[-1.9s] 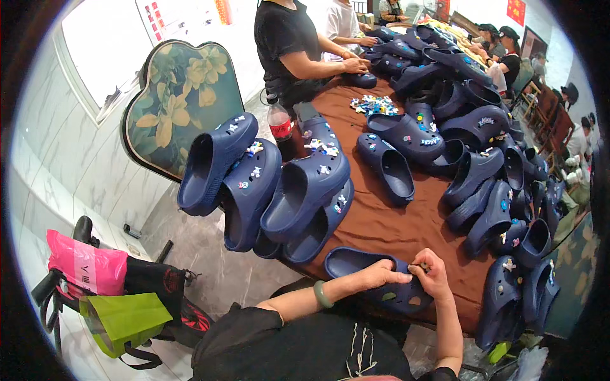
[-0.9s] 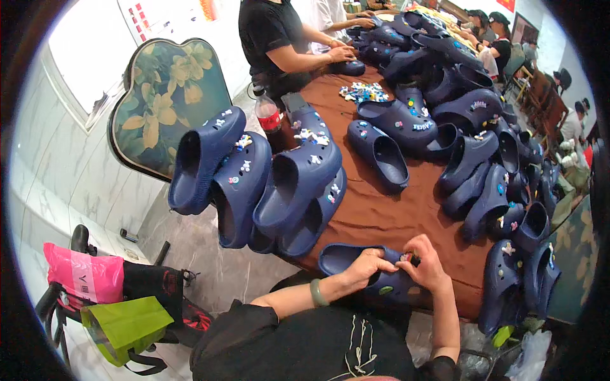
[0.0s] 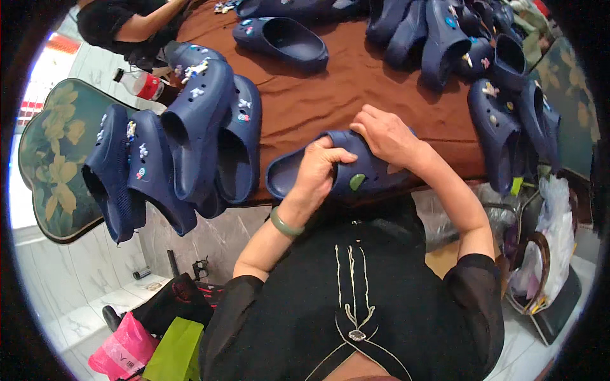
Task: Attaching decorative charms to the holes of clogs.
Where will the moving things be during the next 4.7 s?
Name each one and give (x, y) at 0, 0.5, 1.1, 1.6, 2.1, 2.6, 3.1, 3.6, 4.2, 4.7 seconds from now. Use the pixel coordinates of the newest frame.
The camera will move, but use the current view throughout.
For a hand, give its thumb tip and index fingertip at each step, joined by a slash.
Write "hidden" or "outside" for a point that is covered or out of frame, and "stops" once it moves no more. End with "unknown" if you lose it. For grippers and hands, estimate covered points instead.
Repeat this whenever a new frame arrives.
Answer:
navy clog with green and brown charms: (341, 168) (342, 170) (339, 169) (337, 169) (337, 149) (333, 145) (331, 148) (336, 143) stops
green leaf-shaped charm: (356, 181) (358, 186) (359, 188) (357, 187) (353, 161) (355, 158) (357, 159) (354, 160) (379, 142) (398, 129)
round yellow-green eye charm: hidden hidden (376, 132) (387, 147) (403, 122) (414, 102) stops
white, pink and yellow charm: (359, 136) (358, 133) (362, 136) (361, 139) hidden hidden hidden hidden (403, 113) (403, 113)
tan half-round charm: (395, 169) (396, 171) (395, 174) (391, 157) (385, 140) (401, 120) (414, 104) (429, 111) stops
left hand: (352, 158)/(353, 140) (352, 161)/(355, 141) (351, 162)/(356, 141) (352, 158)/(354, 144) (343, 131)/(345, 130) (362, 146)/(368, 132) (362, 143)/(364, 144) (354, 149)/(353, 143) (346, 145)/(321, 160) (348, 147)/(350, 136)
right hand: (354, 129)/(361, 127) (358, 141)/(360, 132) (358, 144)/(366, 132) (365, 147)/(367, 138) (405, 114)/(407, 102) (380, 142)/(374, 122) (404, 110)/(401, 106) (366, 161)/(376, 135) (352, 157)/(352, 147) (399, 131)/(398, 123)

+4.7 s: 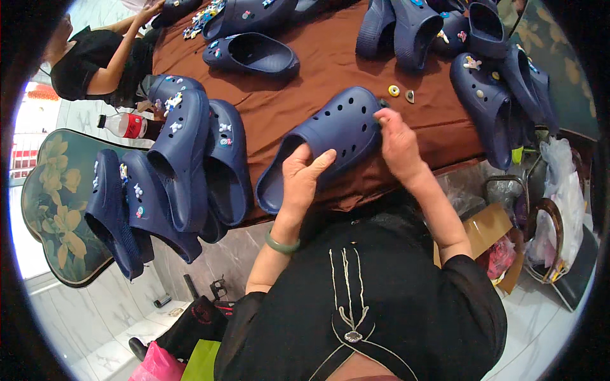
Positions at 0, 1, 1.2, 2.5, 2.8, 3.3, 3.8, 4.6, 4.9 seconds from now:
navy clog with green and brown charms: (322, 148) (316, 153) (314, 156) (312, 158) (310, 159) (309, 158) (313, 155) (309, 157) (305, 162)
green leaf-shaped charm: (380, 120) hidden hidden hidden hidden hidden hidden hidden (404, 114)
white, pink and yellow charm: (383, 103) (383, 103) (384, 105) (354, 120) (350, 121) (353, 121) stops
tan half-round charm: (410, 96) (410, 96) (410, 96) (410, 96) (410, 96) (410, 96) (410, 96) (377, 118) (327, 122)
left hand: (331, 150)/(331, 137) (333, 175)/(332, 152) (334, 175)/(333, 151) (334, 176)/(336, 167) (338, 177)/(339, 162) (335, 172)/(338, 153) (335, 175)/(335, 155) (335, 173)/(338, 155) (337, 176)/(342, 164)
right hand: (382, 122)/(379, 114) (390, 95)/(390, 81) (385, 108)/(387, 96) (375, 137)/(363, 121) (376, 132)/(365, 121) (380, 136)/(374, 128) (391, 127)/(385, 114) (375, 123)/(379, 111) (337, 127)/(335, 120)

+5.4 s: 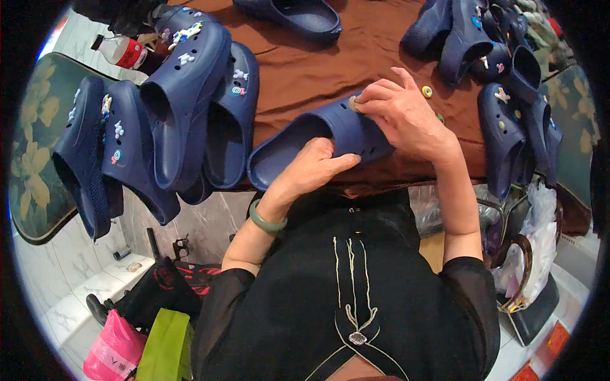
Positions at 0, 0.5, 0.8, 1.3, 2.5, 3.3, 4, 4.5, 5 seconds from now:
navy clog with green and brown charms: (322, 138) (331, 132) (332, 128) (331, 117) (334, 116) (329, 115) stops
green leaf-shaped charm: (440, 118) (442, 122) (442, 123) (373, 119) (349, 123) (351, 124) stops
round yellow-green eye charm: (427, 91) (427, 91) (427, 91) (427, 91) (427, 91) (411, 105) (374, 125) stops
white, pink and yellow charm: (393, 110) (393, 109) (391, 98) (387, 80) stops
tan half-round charm: (354, 102) (355, 100) (351, 93) (348, 78) stops
left hand: (356, 158)/(357, 144) (349, 145)/(346, 148) (339, 124)/(327, 155) (341, 100)/(339, 135) (355, 126)/(346, 123) (352, 126)/(345, 120) (353, 128)/(343, 126) (357, 131)/(346, 132) (359, 132)/(333, 143)
right hand: (373, 113)/(363, 110) (430, 110)/(433, 103) (433, 120)/(444, 117) (368, 130)/(372, 116) (358, 153)/(350, 136) (414, 105)/(409, 96) (376, 133)/(378, 118) (385, 137)/(379, 122) (377, 130)/(377, 119)

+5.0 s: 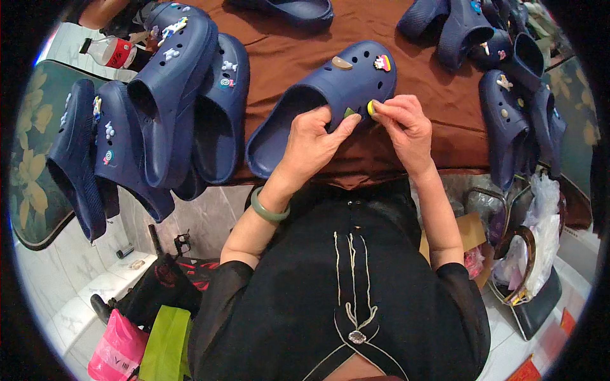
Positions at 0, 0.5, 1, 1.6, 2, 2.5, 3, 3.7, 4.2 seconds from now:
navy clog with green and brown charms: (322, 105) (316, 97) (323, 107) (324, 101) (169, 97) (120, 114) (115, 135) (123, 106) (120, 95)
green leaf-shaped charm: (349, 112) (343, 104) (354, 109) (343, 111) (140, 195) (95, 124) (96, 139) (91, 97) (95, 76)
round yellow-green eye charm: (373, 108) (364, 97) (373, 105) (375, 108) (180, 141) (114, 87) (104, 96) (98, 62) (108, 43)
white, pink and yellow charm: (383, 63) (376, 55) (379, 65) (392, 63) (168, 4) (106, 45) (90, 61) (81, 44) (93, 30)
tan half-round charm: (341, 63) (334, 56) (344, 64) (342, 61) (103, 85) hidden hidden hidden hidden
left hand: (356, 118)/(329, 130) (351, 112)/(320, 127) (360, 113)/(346, 111) (354, 118)/(346, 101) (164, 186)/(144, 155) (102, 114)/(105, 123) (87, 176)/(70, 174) (110, 88)/(75, 77) (108, 86)/(81, 69)
right hand: (376, 116)/(375, 104) (369, 103)/(373, 90) (410, 95)/(401, 88) (404, 95)/(400, 93) (401, 99)/(398, 97) stops

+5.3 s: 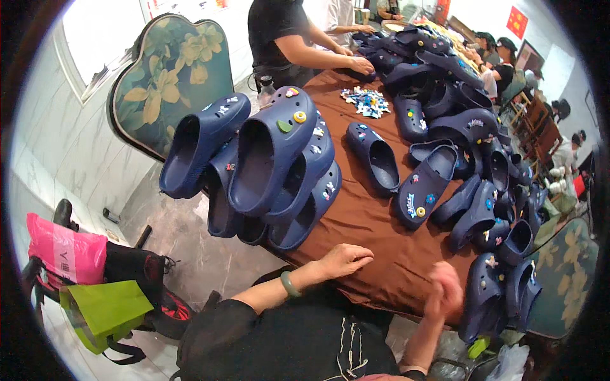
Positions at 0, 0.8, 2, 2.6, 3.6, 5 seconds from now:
navy clog with pink and blue charm: (426, 186) (426, 186) (426, 186) (452, 183) (367, 242) (364, 238)
blue and white lettering charm: (411, 205) (411, 205) (411, 205) (417, 196) (410, 221) (409, 224)
round yellow charm: (420, 211) (420, 211) (420, 211) (424, 208) (404, 209) (405, 215)
blue flower charm: (431, 198) (431, 198) (431, 198) (441, 201) (387, 216) (387, 219)
left hand: (369, 259)/(371, 253) (374, 260)/(376, 255) (374, 258)/(374, 254) (372, 259)/(374, 254) (354, 236)/(370, 216) (386, 249)/(391, 238)
right hand: (435, 278)/(436, 275) (473, 378)/outside (488, 212)/(499, 196) (450, 184)/(463, 193) (404, 258)/(412, 248) (408, 228)/(416, 227)

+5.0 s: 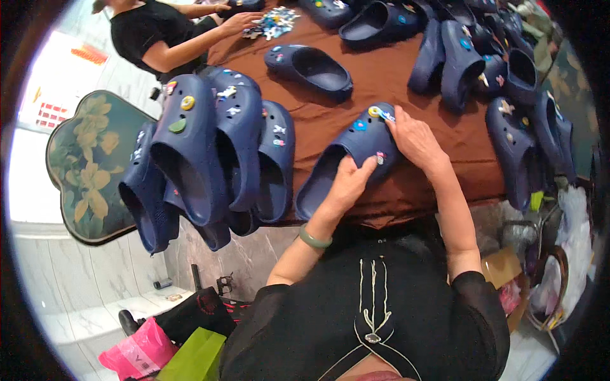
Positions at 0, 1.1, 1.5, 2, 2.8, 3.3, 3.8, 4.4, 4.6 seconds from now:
navy clog with pink and blue charm: (349, 160) (355, 171) (352, 169) (354, 169) (353, 170) (356, 163) (359, 182) (359, 170) (358, 165)
blue and white lettering charm: (387, 116) hidden hidden hidden hidden hidden (411, 122) stops
round yellow charm: (374, 111) (389, 124) (393, 123) (398, 122) (394, 126) (418, 120) (449, 140) hidden hidden
blue flower charm: (359, 125) (377, 135) (378, 132) (379, 134) (378, 135) (374, 130) (404, 124) (438, 119) (441, 138)
left hand: (377, 158)/(376, 143) (386, 169)/(389, 153) (388, 166)/(392, 153) (387, 168)/(393, 157) (388, 169)/(393, 158) (379, 158)/(378, 140) (384, 170)/(380, 150) (377, 163)/(384, 159) (374, 152)/(383, 149)
right hand: (389, 121)/(398, 115) (386, 129)/(380, 119) (389, 120)/(386, 116) (394, 125)/(395, 118) (397, 127)/(400, 124) (416, 123)/(418, 113) (371, 138)/(371, 137) (431, 118)/(429, 110) (436, 138)/(437, 126)

